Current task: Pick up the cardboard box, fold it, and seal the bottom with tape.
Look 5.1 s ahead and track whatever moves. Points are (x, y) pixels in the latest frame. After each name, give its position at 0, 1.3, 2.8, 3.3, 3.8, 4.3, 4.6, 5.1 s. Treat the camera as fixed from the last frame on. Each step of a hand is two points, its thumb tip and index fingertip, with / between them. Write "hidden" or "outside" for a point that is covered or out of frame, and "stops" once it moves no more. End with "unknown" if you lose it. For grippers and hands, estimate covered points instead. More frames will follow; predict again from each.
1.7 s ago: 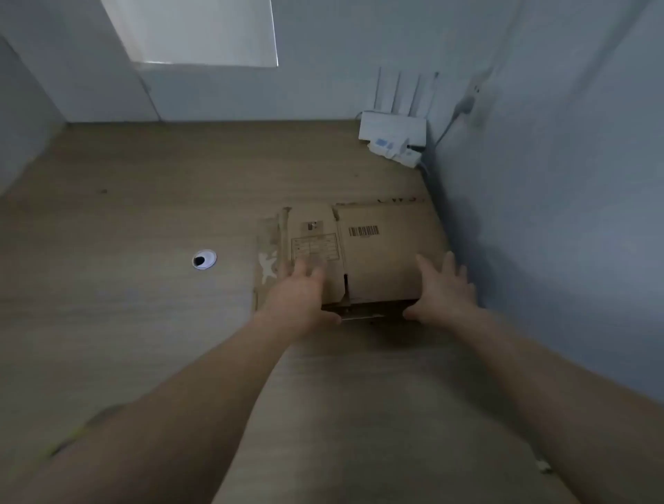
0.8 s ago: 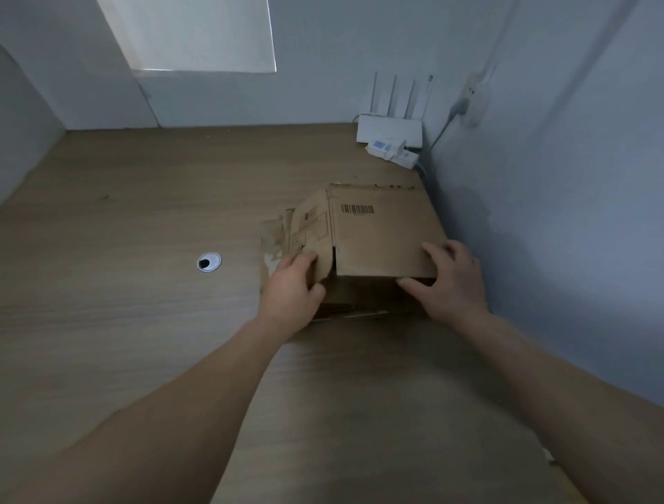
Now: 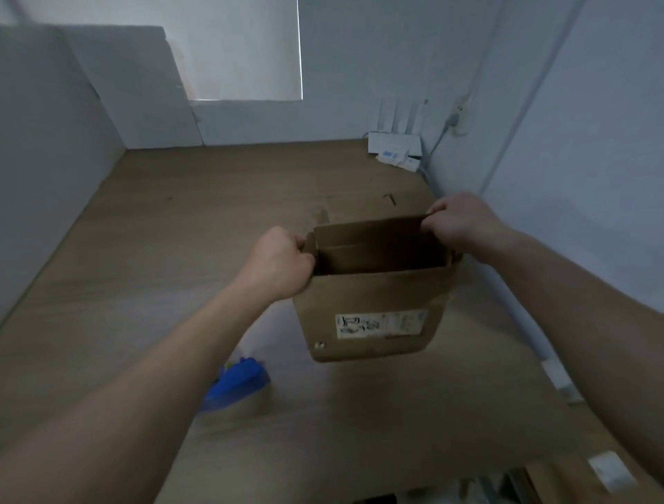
small brown cardboard box: (376, 291) (378, 325) (365, 329) (365, 330) (347, 334) (340, 335) (353, 329) (378, 331)
blue tape dispenser with tape roll: (232, 385) (232, 385) (232, 385) (232, 385) (221, 375) (223, 373) (228, 329) (343, 291)
left hand: (302, 258)/(312, 266) (347, 321)/(308, 263) (316, 302)/(313, 300) (310, 306)/(305, 294) (245, 370)/(222, 354) (229, 390)/(227, 356) (239, 361)/(232, 321) (347, 315)/(348, 273)
right hand: (422, 225)/(424, 234) (398, 307)/(423, 248) (388, 291)/(384, 284) (387, 291)/(383, 287) (388, 293)/(386, 285) (390, 293)/(389, 284) (390, 293)/(389, 278) (389, 295)/(386, 284)

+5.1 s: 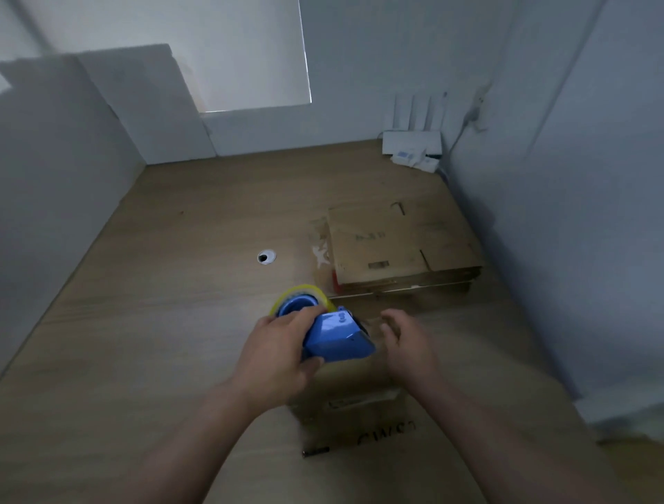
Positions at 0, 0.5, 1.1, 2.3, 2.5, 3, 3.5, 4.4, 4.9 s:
blue tape dispenser with tape roll: (322, 327) (330, 339) (329, 339) (293, 345) (299, 349) (310, 343) (321, 343) (307, 336) (308, 352)
left hand: (323, 357)/(327, 307) (337, 357)/(341, 316) (335, 360)/(338, 318) (278, 356)/(285, 335) (304, 355)/(295, 342) (331, 341)/(317, 333) (346, 339)/(326, 328) (331, 331)/(313, 324) (336, 346)/(313, 336)
right hand: (384, 324)/(381, 311) (397, 345)/(384, 318) (383, 353)/(373, 329) (391, 329)/(392, 345) (397, 324)/(392, 340) (406, 329)/(401, 343) (409, 343)/(403, 353) (396, 339)/(391, 356) (400, 356)/(395, 365)

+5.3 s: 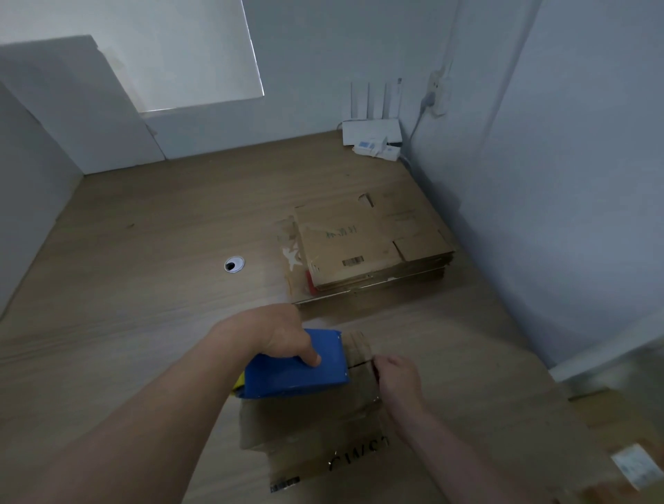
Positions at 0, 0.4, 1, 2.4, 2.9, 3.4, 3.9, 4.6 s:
small brown cardboard box: (313, 408) (305, 408) (298, 417) (279, 424) (286, 420) (288, 412) (285, 427) (301, 445)
blue tape dispenser with tape roll: (294, 365) (291, 365) (279, 370) (152, 461) (164, 438) (159, 459) (117, 479) (130, 414)
left hand: (322, 355)/(298, 348) (321, 356)/(296, 349) (307, 360)/(284, 351) (167, 451)/(161, 445) (196, 426)/(169, 425) (181, 443)/(158, 444) (142, 454)/(117, 455) (155, 395)/(123, 397)
right hand: (374, 359)/(368, 370) (346, 372)/(369, 330) (360, 379)/(355, 342) (362, 377)/(339, 353) (359, 378)/(339, 353) (325, 366)/(325, 345) (220, 408)/(238, 378) (250, 364)/(267, 318)

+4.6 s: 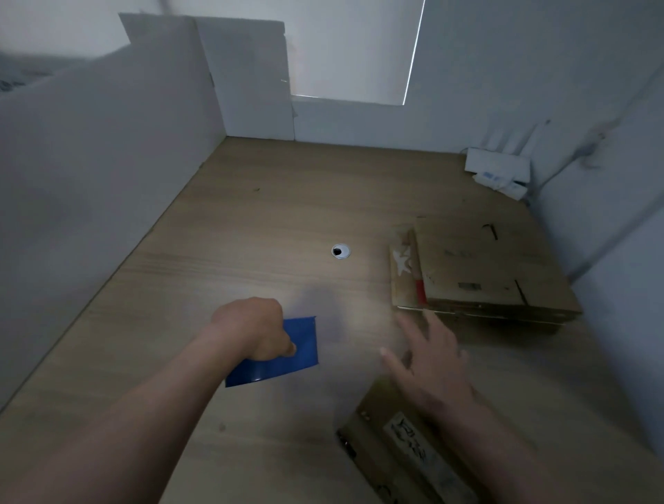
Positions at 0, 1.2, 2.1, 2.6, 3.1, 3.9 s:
small brown cardboard box: (427, 442) (379, 421) (380, 426) stops
blue tape dispenser with tape roll: (272, 351) (287, 350) (346, 340) (358, 338) (366, 345) (363, 355)
left hand: (294, 343)/(270, 335) (312, 347)/(284, 333) (352, 344)/(354, 326) (364, 343)/(363, 326) (378, 353)/(372, 334) (379, 354)/(365, 346)
right hand: (381, 348)/(396, 311) (396, 345)/(393, 319) (403, 344)/(387, 334) (413, 366)/(402, 314) (430, 358)/(419, 344) (441, 351)/(442, 356)

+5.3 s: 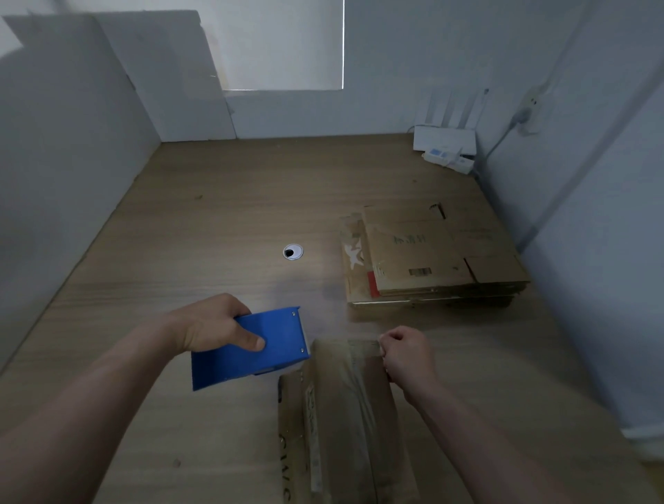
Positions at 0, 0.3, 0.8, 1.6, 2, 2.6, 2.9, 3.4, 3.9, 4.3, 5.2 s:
small brown cardboard box: (347, 424) (347, 424) (334, 429) (326, 430) (326, 434) (329, 424) (324, 425) (313, 417) (306, 391) (305, 386) (309, 392)
blue tape dispenser with tape roll: (250, 348) (249, 353) (241, 359) (222, 362) (222, 367) (206, 355) (188, 362) (186, 352) (179, 343) (227, 343) (264, 350)
left hand: (262, 344)/(256, 341) (262, 347)/(254, 345) (257, 354)/(246, 353) (237, 358)/(228, 355) (243, 364)/(224, 355) (222, 344)/(195, 340) (204, 348)/(175, 348) (201, 340)/(175, 348) (196, 330)/(173, 340) (239, 331)/(217, 335) (271, 350)/(246, 341)
right hand: (380, 339)/(376, 348) (376, 343)/(375, 348) (337, 352)/(334, 347) (326, 354)/(328, 336) (326, 358)/(328, 346) (298, 351)/(289, 335) (288, 356)/(293, 358) (345, 316)/(360, 291) (334, 324)/(340, 346) (353, 325)/(359, 344) (333, 427)/(332, 369)

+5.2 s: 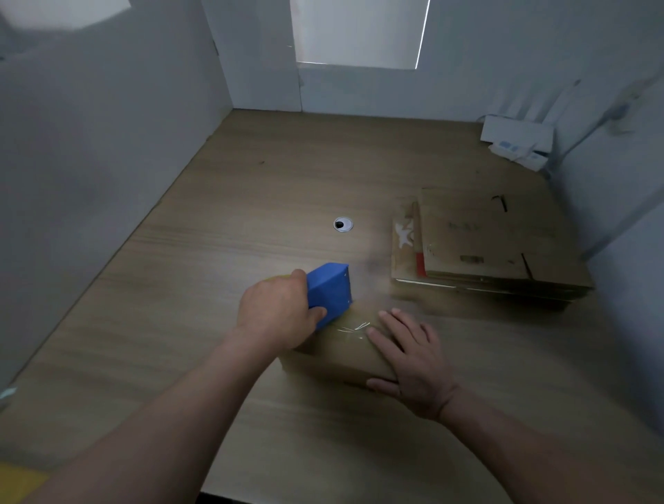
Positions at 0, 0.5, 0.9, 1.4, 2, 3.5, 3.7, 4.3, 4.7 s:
small brown cardboard box: (348, 348) (351, 350) (391, 335) (400, 363) stops
blue tape dispenser with tape roll: (314, 298) (316, 298) (292, 275) (324, 284) (323, 289) (319, 304) (318, 306) (317, 303) (298, 293)
left hand: (321, 300)/(300, 287) (322, 301)/(301, 289) (297, 278)/(276, 273) (317, 294)/(322, 274) (317, 297)/(325, 281) (319, 305)/(319, 297) (319, 306)/(320, 299) (320, 304)/(319, 295) (303, 290)/(301, 288)
right hand: (366, 382)/(371, 332) (363, 389)/(367, 329) (378, 382)/(405, 309) (397, 306)/(391, 286) (375, 312)/(362, 283) (377, 293)/(366, 305) (384, 294)/(371, 295) (371, 307)/(363, 306) (393, 280)/(392, 283)

